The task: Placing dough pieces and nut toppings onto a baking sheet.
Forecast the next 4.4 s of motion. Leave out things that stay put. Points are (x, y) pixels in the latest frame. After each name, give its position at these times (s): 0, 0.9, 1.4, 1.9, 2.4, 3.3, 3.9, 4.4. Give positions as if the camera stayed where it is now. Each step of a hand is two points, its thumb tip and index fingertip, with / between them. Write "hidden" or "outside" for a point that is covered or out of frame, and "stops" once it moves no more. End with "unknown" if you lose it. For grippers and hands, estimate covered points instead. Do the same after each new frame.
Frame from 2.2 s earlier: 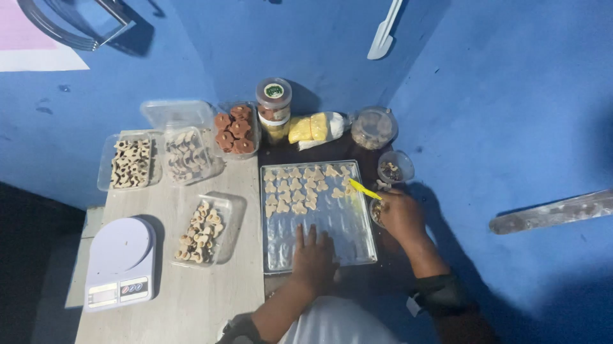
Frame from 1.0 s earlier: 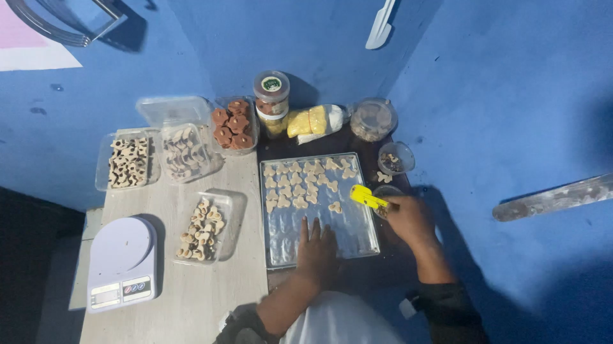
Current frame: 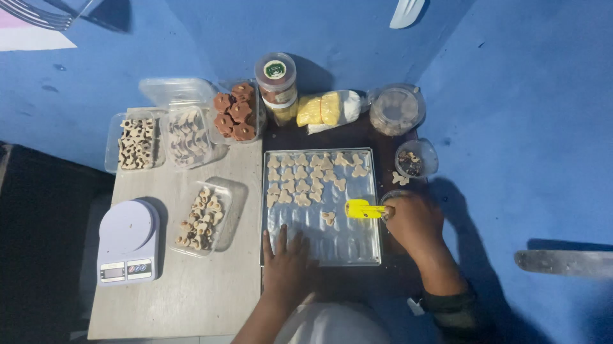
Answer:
yellow spatula: (372, 210) (304, 220) (286, 217) (270, 216) (208, 201) (194, 203) (197, 201) (253, 208)
three-lobed dough piece: (328, 219) (267, 215) (242, 214) (207, 228) (152, 219) hidden hidden hidden
left hand: (316, 264)/(307, 237) (290, 275)/(286, 250) (275, 271)/(270, 252) (255, 274)/(249, 251) (226, 256)/(203, 220) (221, 250)/(190, 225) (225, 251)/(194, 223) (244, 240)/(221, 217)
right hand: (391, 209)/(386, 210) (322, 218)/(318, 215) (304, 218)/(303, 212) (292, 212)/(292, 205) (225, 193)/(226, 186) (211, 192)/(211, 186) (215, 190)/(220, 185) (280, 207)/(281, 199)

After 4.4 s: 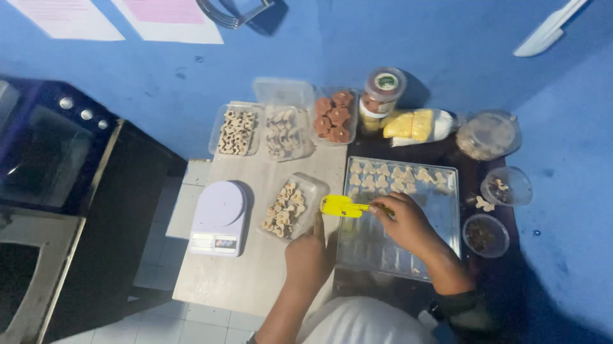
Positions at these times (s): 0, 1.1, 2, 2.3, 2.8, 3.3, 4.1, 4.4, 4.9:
yellow spatula: (352, 207) (486, 269) (499, 290) stops
small nut piece: hidden hidden hidden (488, 242) (459, 225) (431, 200) (420, 200) (421, 203) (424, 206)
left hand: (335, 236)/(316, 210) (467, 297)/(472, 273) (460, 280)/(456, 264) (455, 278)/(449, 266) (437, 284)/(432, 271) (410, 286)/(409, 270) (409, 277)/(412, 245) (407, 265)/(401, 241) (410, 267)/(404, 242)
right hand: (373, 211)/(374, 204) (503, 255)/(500, 244) (493, 246)/(488, 239) (488, 247)/(489, 241) (457, 224)/(457, 219) (432, 200)/(429, 196) (426, 204)/(424, 201) (423, 207)/(423, 202) (428, 214)/(425, 207)

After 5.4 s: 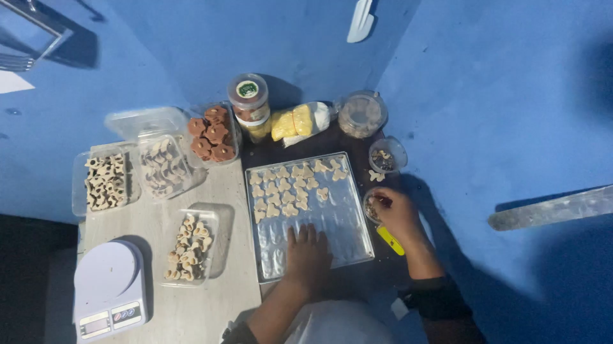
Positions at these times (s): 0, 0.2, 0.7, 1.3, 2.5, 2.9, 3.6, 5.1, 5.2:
yellow spatula: (396, 246) (396, 246) (396, 246) hidden hidden hidden hidden (408, 260) (412, 267)
left hand: (330, 255)/(320, 231) (357, 256)/(353, 228) (367, 252)/(361, 232) (341, 247)/(329, 233) (338, 247)/(327, 232) (338, 247)/(327, 233) (337, 246)/(327, 231) (412, 287)/(421, 271) (397, 283)/(407, 271)
right hand: (371, 201)/(372, 193) (392, 210)/(391, 201) (383, 212)/(381, 205) (332, 190)/(331, 184) (322, 194)/(318, 192) (319, 194)/(317, 190) (318, 191)/(316, 187) (435, 286)/(428, 272) (430, 293)/(425, 277)

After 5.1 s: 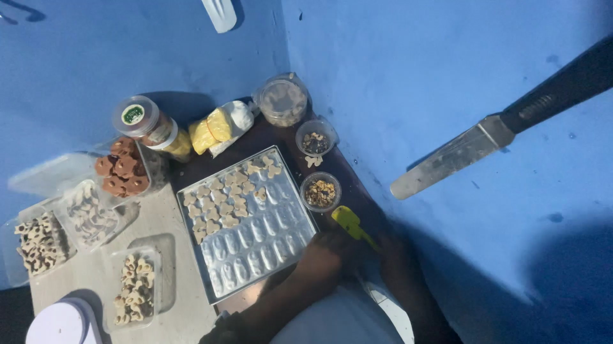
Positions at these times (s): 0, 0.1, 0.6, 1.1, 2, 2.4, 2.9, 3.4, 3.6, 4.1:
yellow spatula: (360, 232) (366, 237) (322, 218) (262, 208) (220, 260) (223, 261) (158, 258) (116, 269) (104, 266) (74, 271)
three-lobed dough piece: (261, 194) (261, 194) (261, 194) (261, 194) (225, 261) (229, 258) (178, 258) (150, 267) (143, 268) hidden
left hand: (349, 264)/(356, 245) (338, 263)/(347, 247) (263, 261)/(260, 239) (241, 290)/(236, 266) (215, 318)/(211, 317) (213, 321)/(209, 319) (180, 313)/(148, 278) (155, 317)/(116, 299) (146, 312)/(117, 295) (159, 305)/(141, 286)
right hand: (386, 252)/(378, 240) (384, 259)/(377, 245) (352, 233)/(348, 223) (294, 202)/(285, 198) (248, 247)/(241, 246) (246, 247)/(245, 244) (182, 235)/(178, 234) (139, 241)/(135, 245) (127, 242)/(123, 244) (92, 252)/(87, 255)

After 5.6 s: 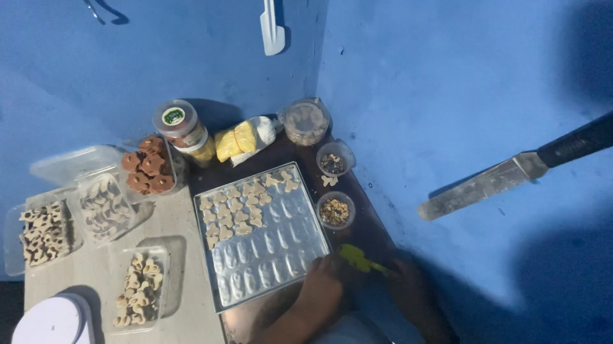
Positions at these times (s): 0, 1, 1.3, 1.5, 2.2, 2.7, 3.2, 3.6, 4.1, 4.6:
yellow spatula: (369, 264) (338, 263) stops
left hand: (343, 294)/(347, 270) (323, 271)/(325, 253) (323, 270)/(324, 252) (324, 271)/(322, 252) (288, 270)/(278, 254) (258, 286)/(247, 269) stops
right hand: (388, 274)/(390, 265) (341, 217)/(335, 212) (336, 218)/(336, 215) (335, 214)/(333, 210) (271, 232)/(270, 227) (253, 224)/(250, 220) (248, 230)/(246, 225) (250, 226)/(246, 220) (252, 225)/(249, 219) (254, 221)/(254, 217)

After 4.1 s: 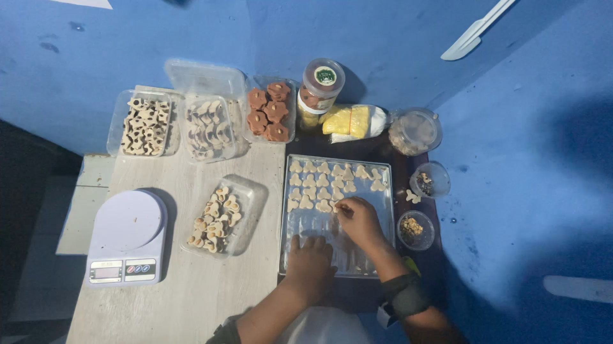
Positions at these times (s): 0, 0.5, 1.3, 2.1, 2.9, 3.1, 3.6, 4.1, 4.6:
left hand: (334, 272)/(327, 253) (335, 272)/(327, 251) (371, 280)/(365, 255) (409, 275)/(403, 249) (392, 279)/(387, 250) (369, 274)/(362, 245) (329, 272)/(321, 246) (326, 274)/(320, 246) (324, 278)/(319, 252)
right hand: (338, 211)/(338, 204) (337, 207)/(338, 202) (367, 212)/(367, 204) (421, 235)/(414, 224) (415, 227)/(413, 220) (377, 223)/(374, 217) (337, 201)/(331, 201) (327, 205)/(329, 200) (328, 206)/(328, 201)

